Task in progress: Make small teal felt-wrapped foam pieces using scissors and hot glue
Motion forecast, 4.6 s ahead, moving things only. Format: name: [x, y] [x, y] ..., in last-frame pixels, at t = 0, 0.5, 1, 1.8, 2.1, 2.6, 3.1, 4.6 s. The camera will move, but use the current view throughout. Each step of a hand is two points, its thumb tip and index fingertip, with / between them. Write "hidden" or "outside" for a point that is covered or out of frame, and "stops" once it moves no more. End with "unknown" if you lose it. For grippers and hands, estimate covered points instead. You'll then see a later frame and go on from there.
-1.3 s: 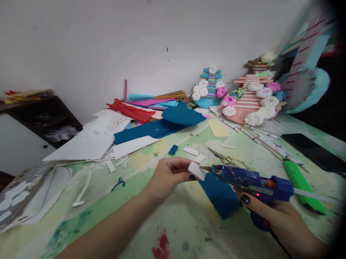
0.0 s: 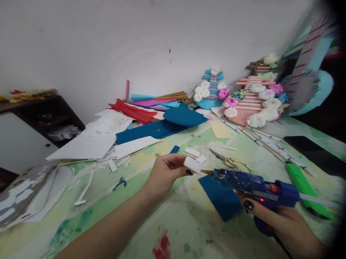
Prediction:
small white foam rectangle: [193, 165] [193, 166] [197, 171] [202, 179] [200, 176] [193, 167] [195, 170] [201, 178]
left hand: [195, 171]/[195, 161] [195, 172]/[195, 162] [197, 178]/[199, 169] [202, 183]/[204, 176] [200, 181]/[203, 174] [194, 173]/[194, 165] [196, 176]/[197, 166] [204, 184]/[204, 175]
right hand: [241, 195]/[231, 189] [238, 197]/[234, 198] [238, 199]/[232, 199] [239, 201]/[234, 203] [238, 202]/[236, 204] [241, 199]/[238, 202] unknown

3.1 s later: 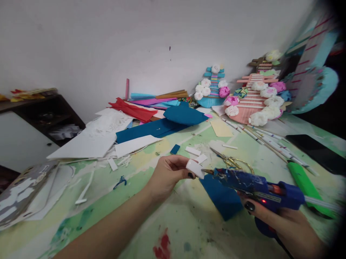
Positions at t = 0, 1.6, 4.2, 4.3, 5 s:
small white foam rectangle: [195, 169] [201, 177] [190, 161] stops
left hand: [197, 175]/[197, 165] [204, 183]/[204, 175] [194, 167]/[192, 158] stops

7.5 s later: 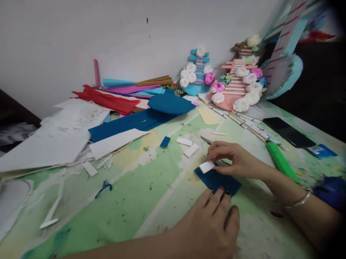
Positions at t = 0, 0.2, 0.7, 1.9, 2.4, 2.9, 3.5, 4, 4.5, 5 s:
small white foam rectangle: [207, 166] [206, 168] [202, 169] [201, 169] [201, 169] [201, 169] [202, 170] stops
left hand: [237, 240]/[236, 207] [232, 229]/[235, 206] [233, 221]/[233, 208] [234, 222]/[234, 208] [236, 224]/[236, 210] [253, 234]/[217, 194] [222, 199]/[214, 198] [222, 195]/[218, 193] [214, 190]/[217, 189] [220, 193]/[217, 191]
right hand: [215, 168]/[208, 164] [215, 168]/[206, 166] [211, 168]/[202, 165] [208, 168]/[200, 165] [210, 169]/[200, 166] [208, 170]/[201, 166] [208, 167]/[202, 165] [209, 167]/[201, 164] stops

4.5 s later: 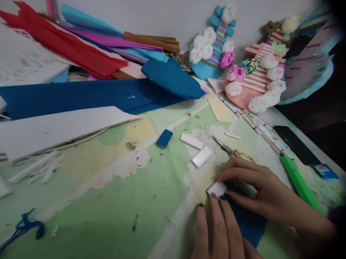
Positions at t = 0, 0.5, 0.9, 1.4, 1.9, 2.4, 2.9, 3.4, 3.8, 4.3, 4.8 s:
small white foam rectangle: [216, 190] [216, 189] [219, 189] [226, 197] [227, 198] [231, 199] [231, 201] [250, 223] [259, 231] [266, 235] [262, 230]
teal felt piece: [244, 217] [244, 217] [244, 217] [244, 217] [244, 217] [244, 217] [246, 224] [250, 246] [257, 252] [266, 257] outside
left hand: [238, 231]/[239, 226] [237, 227]/[233, 224] [254, 250]/[241, 238] [222, 194]/[221, 195] [210, 213]/[224, 210] [215, 214]/[230, 211] [230, 206]/[227, 186] [242, 229]/[242, 213] [246, 233]/[250, 225] [254, 239]/[255, 225] [254, 240]/[241, 227]
right hand: [228, 189]/[219, 184] [231, 189]/[218, 183] [238, 189]/[223, 190] [239, 192]/[226, 194] [244, 193]/[222, 198] [246, 185]/[229, 185] [227, 201]/[223, 195] [247, 221]/[256, 201] [269, 237]/[266, 239] [283, 244]/[276, 234] [280, 245]/[262, 230]

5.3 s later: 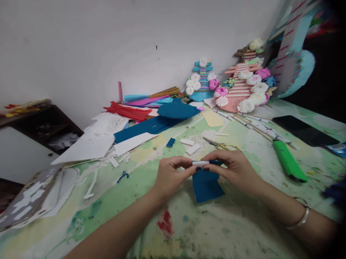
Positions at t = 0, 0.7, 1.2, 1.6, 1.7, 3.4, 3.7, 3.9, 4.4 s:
blue hot glue gun: [336, 191] [336, 191] [336, 191] [336, 191] [336, 191] [336, 191] outside outside [300, 184]
small white foam rectangle: [201, 163] [202, 164] hidden hidden hidden [207, 177] [215, 193] [216, 193] [212, 187]
teal felt piece: [207, 183] [211, 175] [205, 169] [204, 165] [203, 164] [215, 167] [219, 177] [220, 176] [216, 176]
left hand: [197, 167]/[195, 167] [203, 169]/[199, 160] [199, 167]/[195, 157] [197, 165]/[192, 156] [196, 162]/[192, 156] [207, 181]/[210, 176] [219, 200]/[218, 188] [223, 206]/[219, 192] [233, 245]/[219, 198]
right hand: [204, 165]/[202, 164] [209, 163]/[203, 163] [213, 164]/[203, 154] [206, 163]/[205, 166] [206, 161]/[205, 163] unknown

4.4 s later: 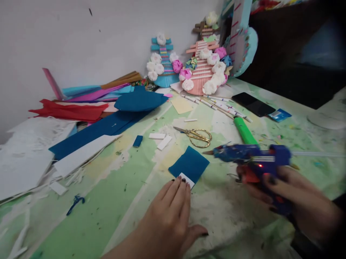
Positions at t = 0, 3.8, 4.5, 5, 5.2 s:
blue hot glue gun: [258, 162] hidden [300, 169] stops
teal felt piece: [189, 166] [188, 167] [187, 166] [180, 169] [178, 172]
left hand: [210, 233]/[193, 190] [203, 223]/[194, 192] [203, 223]/[191, 190] [205, 228]/[191, 194] [207, 237]/[191, 193]

